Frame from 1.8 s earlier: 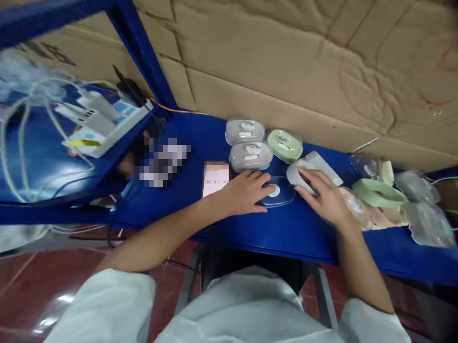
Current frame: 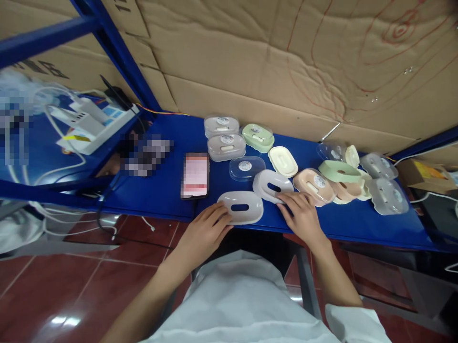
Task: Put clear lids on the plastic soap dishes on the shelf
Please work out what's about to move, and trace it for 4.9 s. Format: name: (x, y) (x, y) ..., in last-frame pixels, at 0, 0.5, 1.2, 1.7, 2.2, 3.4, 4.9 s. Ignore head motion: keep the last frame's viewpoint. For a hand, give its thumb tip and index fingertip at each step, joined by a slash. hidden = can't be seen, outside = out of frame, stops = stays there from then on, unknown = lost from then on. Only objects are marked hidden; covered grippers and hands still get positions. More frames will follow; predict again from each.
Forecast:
clear plastic lid with sticker: (247, 168) (247, 168) (247, 168) (247, 168) (241, 174) (267, 195) (256, 158)
gray slotted soap dish tray: (240, 207) (243, 207) (242, 200) (261, 193) (267, 194) (263, 201) (256, 163)
gray slotted soap dish tray: (273, 187) (263, 181) (298, 145) stops
cream soap dish base: (283, 161) (283, 161) (277, 173) (269, 207) (265, 208) hidden hidden
left hand: (229, 225)/(233, 222) (231, 226)/(236, 222) (230, 219)/(234, 213) (251, 210)/(255, 205) (233, 188)/(238, 171) (260, 212)/(260, 198) (274, 209)/(286, 190)
right hand: (281, 205)/(275, 195) (271, 201)/(265, 192) (280, 191)/(271, 184) (284, 216)/(282, 209) (279, 214)/(273, 203) (270, 218)/(260, 209) (302, 212)/(304, 194)

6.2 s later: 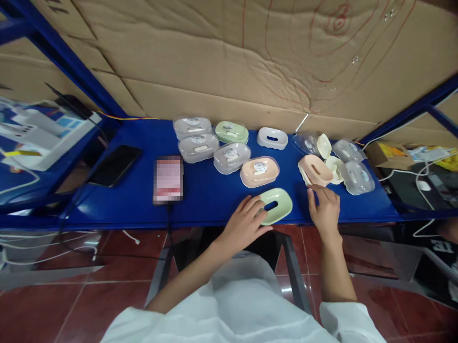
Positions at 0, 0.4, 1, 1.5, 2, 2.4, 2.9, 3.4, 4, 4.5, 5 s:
green slotted soap dish tray: (273, 206) (237, 199) (257, 198) (250, 203) (242, 200) (242, 200) (243, 200) (243, 201) (245, 203) (190, 122) (197, 121)
peach slotted soap dish tray: (316, 171) (296, 176) (296, 176) (291, 177) (300, 185) stops
cream soap dish base: (308, 179) (295, 190) (260, 212) (250, 217) hidden hidden hidden hidden hidden hidden hidden
cream soap dish base: (323, 146) (323, 146) (323, 146) (323, 146) (323, 146) (323, 146) (314, 142) (317, 147) stops
clear plastic lid with sticker: (306, 143) (306, 143) (306, 143) (306, 143) (306, 143) (304, 142) (293, 145) (260, 192) (242, 199) (187, 115) (195, 115)
left hand: (272, 229)/(268, 216) (224, 215)/(229, 206) (244, 212)/(248, 205) (241, 219)/(241, 212) (233, 218)/(233, 211) (232, 217)/(232, 211) (233, 216)/(233, 210) (236, 218)/(225, 187) (237, 220)/(236, 195) (191, 135)/(170, 109) (196, 135)/(183, 110)
right hand: (307, 194)/(305, 187) (297, 204)/(296, 198) (272, 220)/(273, 211) (287, 199)/(290, 184) (275, 149)/(273, 143) (305, 143)/(311, 137) (301, 143)/(301, 142) (263, 208)/(257, 200) (252, 221)/(238, 215) (278, 178)/(267, 165) (246, 142)/(233, 130)

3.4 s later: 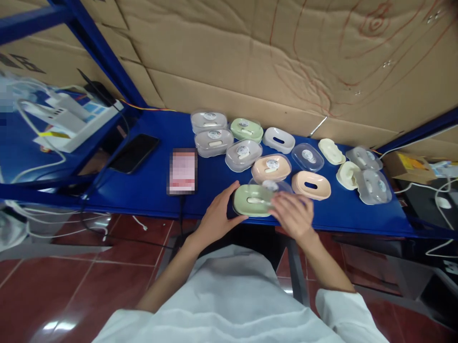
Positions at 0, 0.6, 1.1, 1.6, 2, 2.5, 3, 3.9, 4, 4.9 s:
green slotted soap dish tray: (253, 200) (254, 202) (209, 118) (214, 117) (215, 117) (207, 115) stops
clear plastic lid with sticker: (275, 192) (254, 198) (209, 110) (213, 110) (214, 110) (206, 108) stops
left hand: (245, 216)/(238, 184) (246, 218)/(248, 193) (210, 130)/(192, 103) (212, 130)/(202, 105) (216, 129)/(198, 100) (249, 170)/(251, 157) (250, 170)/(250, 157) (249, 171)/(252, 157) (249, 170)/(252, 157) (247, 165)/(255, 154)
right hand: (273, 208)/(268, 200) (261, 220)/(249, 214) (291, 181)/(282, 166) (260, 141)/(249, 128) (260, 141)/(251, 131) (261, 142)/(253, 127) (253, 133)/(243, 126) (247, 133)/(238, 124) (247, 134)/(238, 126) (275, 127)/(267, 121)

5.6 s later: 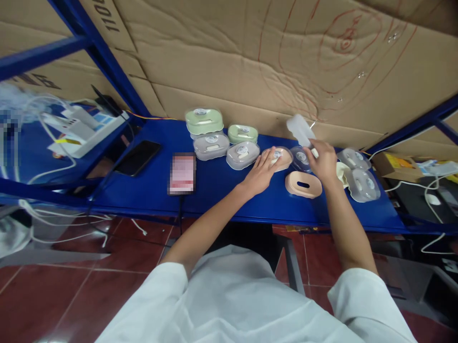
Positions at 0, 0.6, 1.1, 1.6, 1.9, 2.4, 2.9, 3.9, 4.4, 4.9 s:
gray slotted soap dish tray: (301, 131) (250, 193) (244, 190) (243, 190) (229, 180) (258, 189) (256, 198) stops
peach slotted soap dish tray: (303, 185) (302, 184) (293, 179) (293, 179) (293, 179) (293, 179) (293, 179) (252, 192) (293, 180) (298, 183)
cream soap dish base: (323, 154) (323, 154) (318, 150) (299, 173) (279, 185) (261, 203) (258, 210) hidden hidden hidden
left hand: (269, 170)/(284, 158) (239, 206)/(245, 201) (236, 204)/(238, 200) (238, 203)/(239, 199) (225, 197)/(225, 192) (251, 203)/(254, 198) (247, 209)/(252, 205) (247, 211)/(246, 191) (246, 211)/(248, 196) (245, 209)/(247, 190)
right hand: (305, 149)/(306, 141) (303, 199)/(303, 187) (324, 153)/(324, 156) (310, 170)/(315, 165) (284, 202)/(276, 201) (268, 210)/(267, 194) (273, 212)/(270, 196) (261, 214)/(253, 202) (300, 190)/(297, 185) (298, 160)/(301, 149)

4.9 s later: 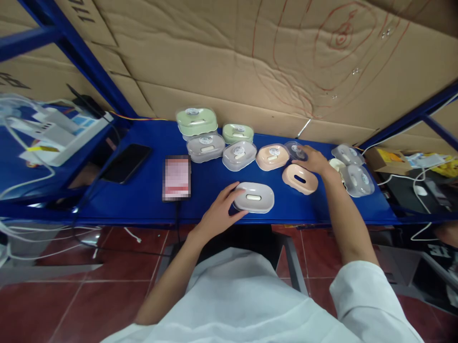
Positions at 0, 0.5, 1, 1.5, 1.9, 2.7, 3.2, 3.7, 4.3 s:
gray slotted soap dish tray: (253, 197) (253, 196) (250, 197) (272, 137) stops
peach slotted soap dish tray: (300, 179) (300, 179) (300, 179) (300, 179) (300, 179) (297, 182) (246, 191) (268, 188) (261, 191)
cream soap dish base: (339, 170) (339, 170) (339, 170) (339, 170) (339, 170) (339, 170) (323, 172) (277, 201) hidden
clear plastic lid with sticker: (296, 151) (253, 191) (250, 192) (272, 132) stops
left hand: (244, 210)/(245, 191) (245, 211)/(240, 181) (245, 210)/(241, 184) (242, 204)/(244, 188) (240, 201)/(242, 188) (261, 207)/(264, 186) (238, 208)/(238, 202) (257, 202)/(259, 195) (254, 205)/(253, 200)
right hand: (294, 158)/(297, 146) (265, 211)/(257, 196) (262, 213)/(255, 197) (275, 140)/(272, 129) (272, 145)/(268, 139) (288, 193)/(287, 179) (314, 182)/(320, 179) (283, 210)/(293, 190) (299, 177)/(294, 165)

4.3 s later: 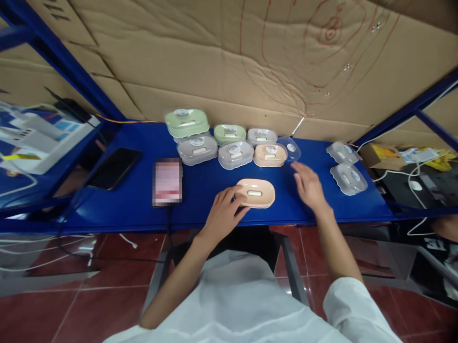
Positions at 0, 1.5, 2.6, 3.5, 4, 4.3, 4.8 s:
gray slotted soap dish tray: (235, 157) (235, 157) (235, 157) (235, 157) (235, 157) (246, 159) (253, 152)
clear plastic lid with sticker: (270, 151) (270, 151) (270, 151) (278, 151) (287, 148) (282, 150) (282, 150)
peach slotted soap dish tray: (255, 193) (250, 202) (250, 130) stops
clear plastic lid with sticker: (289, 150) (249, 199) (251, 124) stops
gray slotted soap dish tray: (348, 180) (348, 180) (348, 180) (348, 180) (348, 180) (306, 162) (305, 149)
left hand: (248, 207)/(248, 203) (244, 214)/(241, 187) (231, 200)/(229, 179) (240, 161)/(239, 156) (247, 155)/(246, 152) (250, 169)/(251, 166) (258, 160)/(259, 156)
right hand: (294, 177)/(289, 165) (260, 216)/(248, 200) (271, 142)/(273, 127) (285, 153)/(283, 143) (293, 151)/(297, 151) (297, 161)/(297, 159) (311, 154)/(307, 144)

